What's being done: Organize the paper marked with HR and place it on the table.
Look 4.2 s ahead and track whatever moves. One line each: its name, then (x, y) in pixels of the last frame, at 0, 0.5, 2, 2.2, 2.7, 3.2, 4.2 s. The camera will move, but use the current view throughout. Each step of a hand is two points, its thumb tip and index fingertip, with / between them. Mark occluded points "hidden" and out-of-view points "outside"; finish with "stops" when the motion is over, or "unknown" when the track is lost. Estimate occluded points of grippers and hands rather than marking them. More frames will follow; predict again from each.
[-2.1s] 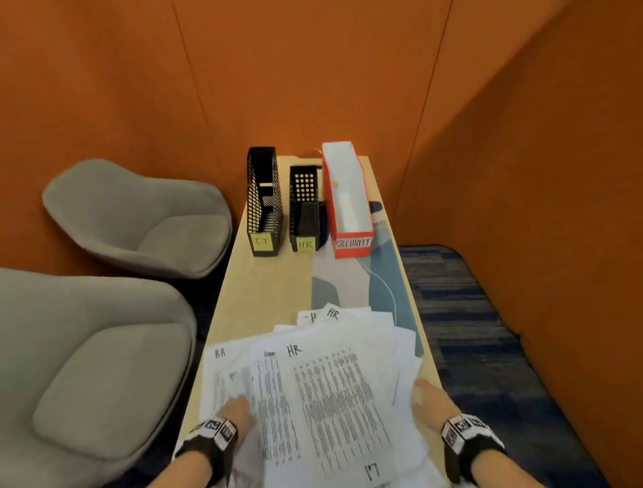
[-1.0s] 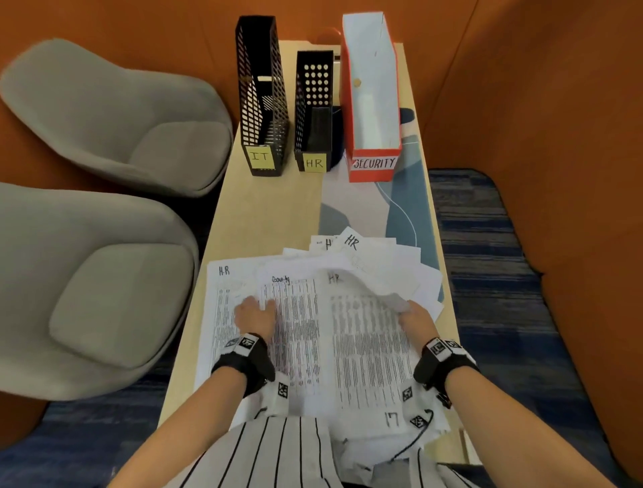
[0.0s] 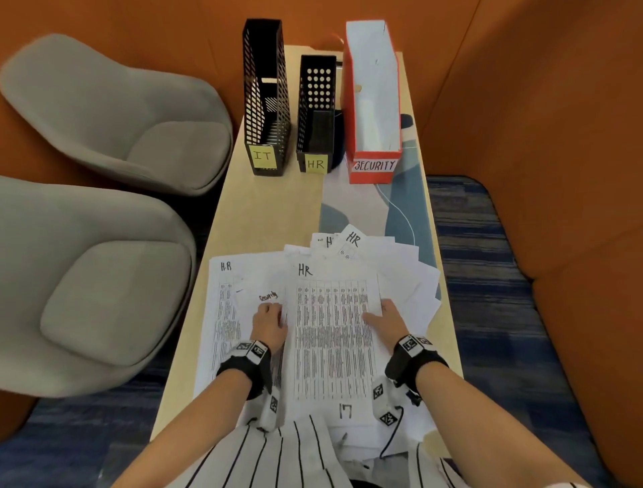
HR sheet numbered 17: (333, 342) (327, 392) (283, 204) (281, 203) (278, 213) stops
Security-marked printed sheets: hidden hidden (344, 314) (358, 316) (327, 344) (326, 342) (368, 235)
left hand: (281, 324)/(283, 319) (280, 369)/(275, 369) (272, 238)/(259, 232) (288, 241)/(287, 229) (326, 283)/(339, 292) (311, 295)/(327, 302) (310, 321)/(292, 290)
right hand: (362, 314)/(369, 305) (354, 354)/(362, 349) (400, 289)/(397, 288) (413, 297)/(406, 298) (311, 293)/(341, 281) (346, 299)/(347, 295) (405, 258)/(414, 262)

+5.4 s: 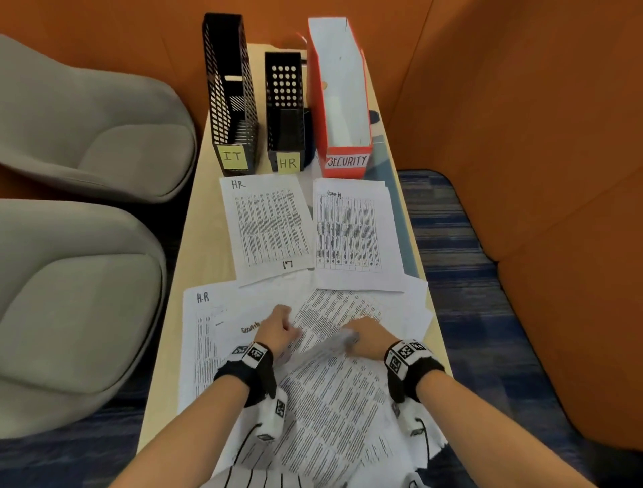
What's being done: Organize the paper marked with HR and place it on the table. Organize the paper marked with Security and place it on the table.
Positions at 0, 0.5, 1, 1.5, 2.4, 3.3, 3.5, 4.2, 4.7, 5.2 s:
HR-marked printed sheets: (327, 397) (326, 387) (306, 354) (300, 313) (275, 225) (265, 224) stops
Security-marked paper bundle: hidden hidden hidden (311, 357) (311, 357) (283, 391) (281, 392) (280, 398) (312, 376) (338, 374)
left hand: (298, 331)/(296, 325) (290, 342)/(290, 344) (277, 312)/(271, 302) (261, 289)/(266, 298) (233, 256)/(214, 255) (259, 313)/(261, 316) (254, 308)/(255, 315) (245, 345)/(240, 347) (254, 333)/(251, 325) (273, 326)/(277, 319)
right hand: (352, 348)/(357, 351) (355, 324)/(352, 319) (339, 288)/(343, 293) (320, 306)/(329, 290) (338, 318)/(350, 287) (295, 334)/(312, 291) (294, 334)/(303, 312) (304, 350)/(320, 306) (357, 332)/(354, 314) (371, 319)/(364, 308)

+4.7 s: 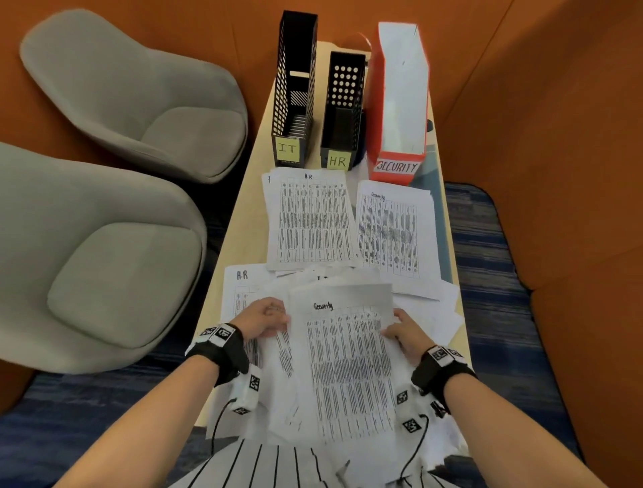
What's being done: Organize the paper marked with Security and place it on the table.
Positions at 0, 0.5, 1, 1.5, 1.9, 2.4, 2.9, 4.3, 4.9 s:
Security-marked paper bundle: (349, 367) (371, 369) (356, 305) (381, 199) (398, 231) (405, 234) stops
left hand: (289, 318)/(286, 310) (309, 315)/(313, 309) (319, 274)/(320, 270) (297, 239)/(273, 226) (284, 269)/(306, 247) (297, 263)/(300, 262) (313, 314)/(314, 319) (335, 338)/(335, 323) (316, 316)/(331, 324)
right hand: (385, 335)/(384, 318) (401, 324)/(395, 313) (392, 282)/(391, 283) (418, 257)/(414, 257) (422, 282)/(421, 279) (376, 286)/(376, 267) (310, 328)/(331, 299) (332, 321)/(333, 337) (305, 329)/(326, 322)

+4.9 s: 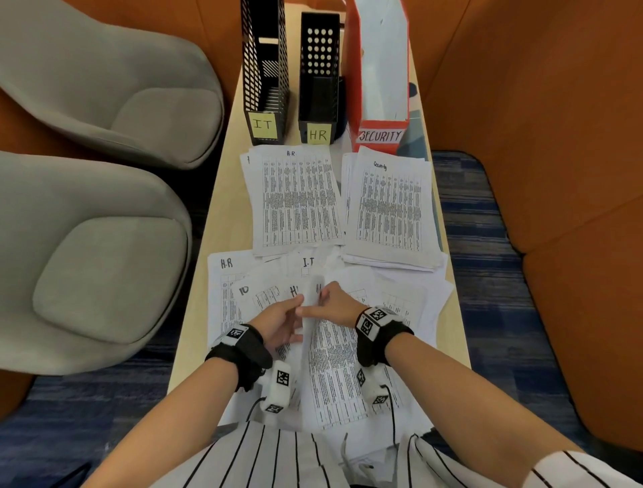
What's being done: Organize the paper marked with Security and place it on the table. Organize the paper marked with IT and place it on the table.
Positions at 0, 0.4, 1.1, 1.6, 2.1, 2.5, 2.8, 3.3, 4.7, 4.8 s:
HR-marked paper bundle: (340, 362) (327, 346) (325, 345) (317, 345) (311, 341) (294, 312) (297, 225) (298, 202) (312, 205) (312, 205)
single HR-marked sheet: hidden hidden hidden hidden hidden (332, 390) (332, 390) (332, 390) (392, 402) (390, 418)
left hand: (304, 297)/(321, 304) (290, 296)/(304, 307) (284, 299)/(290, 286) (324, 319)/(311, 299) (317, 319)/(298, 273) (265, 256)/(263, 250) (266, 257)/(264, 252) (253, 231)/(249, 229) (310, 324)/(308, 322) (300, 324)/(296, 328)
right hand: (294, 311)/(316, 302) (326, 291)/(331, 304) (337, 283)/(342, 297) (332, 305)/(337, 305) (292, 272)/(291, 292) (321, 268)/(321, 258) (332, 196)/(333, 188) (342, 290)/(336, 278) (361, 330)/(374, 285) (356, 332)/(371, 282)

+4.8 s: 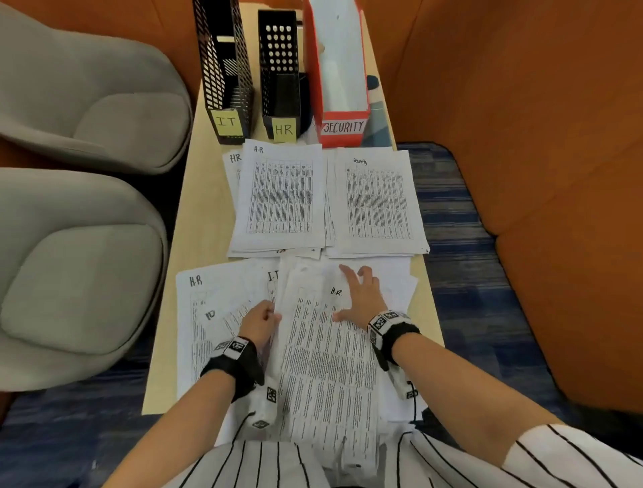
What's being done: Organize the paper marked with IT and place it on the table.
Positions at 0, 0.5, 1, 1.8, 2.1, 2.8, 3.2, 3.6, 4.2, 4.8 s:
single HR-marked sheet: (327, 364) (317, 392) (314, 388) (311, 380) (311, 382) (307, 388) (307, 383) (304, 388) (298, 356) (320, 336)
IT-marked paper bundle: hidden (313, 289) (308, 298) (319, 285) (315, 296) (316, 294) (316, 293) (319, 299) (322, 258) (312, 205)
left hand: (276, 315)/(272, 318) (268, 319)/(274, 299) (270, 315)/(279, 308) (286, 319)/(285, 303) (284, 321)/(283, 305) (285, 328)/(289, 317) (291, 322)/(291, 313) (291, 332)/(294, 330) (282, 307)/(265, 283) (292, 256)/(302, 251)
right hand: (332, 317)/(343, 268) (339, 323)/(328, 303) (337, 311)/(332, 308) (344, 290)/(347, 269) (336, 313)/(336, 287) (348, 308)/(345, 303) (343, 304)/(334, 276) (346, 294)/(346, 293) (345, 257)/(329, 237) (337, 156)/(308, 136)

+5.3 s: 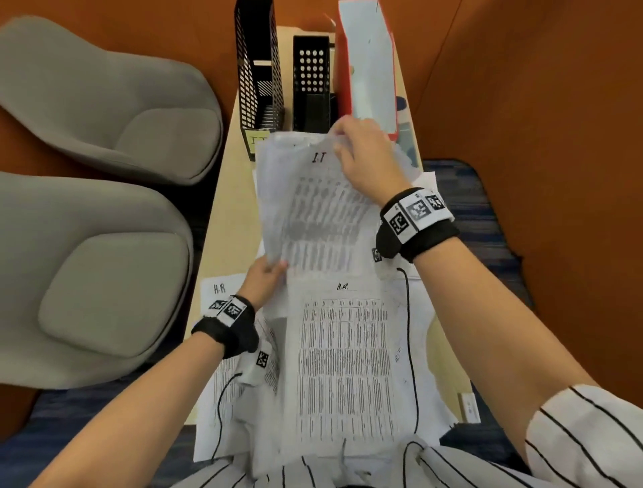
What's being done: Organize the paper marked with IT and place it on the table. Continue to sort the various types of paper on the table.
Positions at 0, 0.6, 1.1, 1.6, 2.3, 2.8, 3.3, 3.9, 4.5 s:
single HR-marked sheet: (344, 362) (359, 376) (350, 331) (326, 222) (324, 217) stops
IT-marked paper bundle: (321, 213) (216, 206) (235, 218) stops
IT-marked printed sheets: hidden (342, 353) (342, 353) (342, 353) (342, 353) (340, 370) (342, 370) (320, 375) (312, 358)
left hand: (287, 259)/(292, 262) (180, 237)/(173, 231) (234, 236)/(223, 202) (279, 273)/(278, 252) (280, 292)/(284, 286) (330, 323)/(328, 339) (343, 343)/(342, 328) (336, 347)/(335, 326) (320, 340)/(317, 311)
right hand: (343, 144)/(334, 138) (335, 324)/(335, 288) (356, 257)/(349, 254) (320, 242)/(322, 207) (312, 281)/(316, 251) (313, 313)/(330, 301) (332, 318)/(336, 319) (307, 305)/(322, 310) (315, 303)/(322, 303)

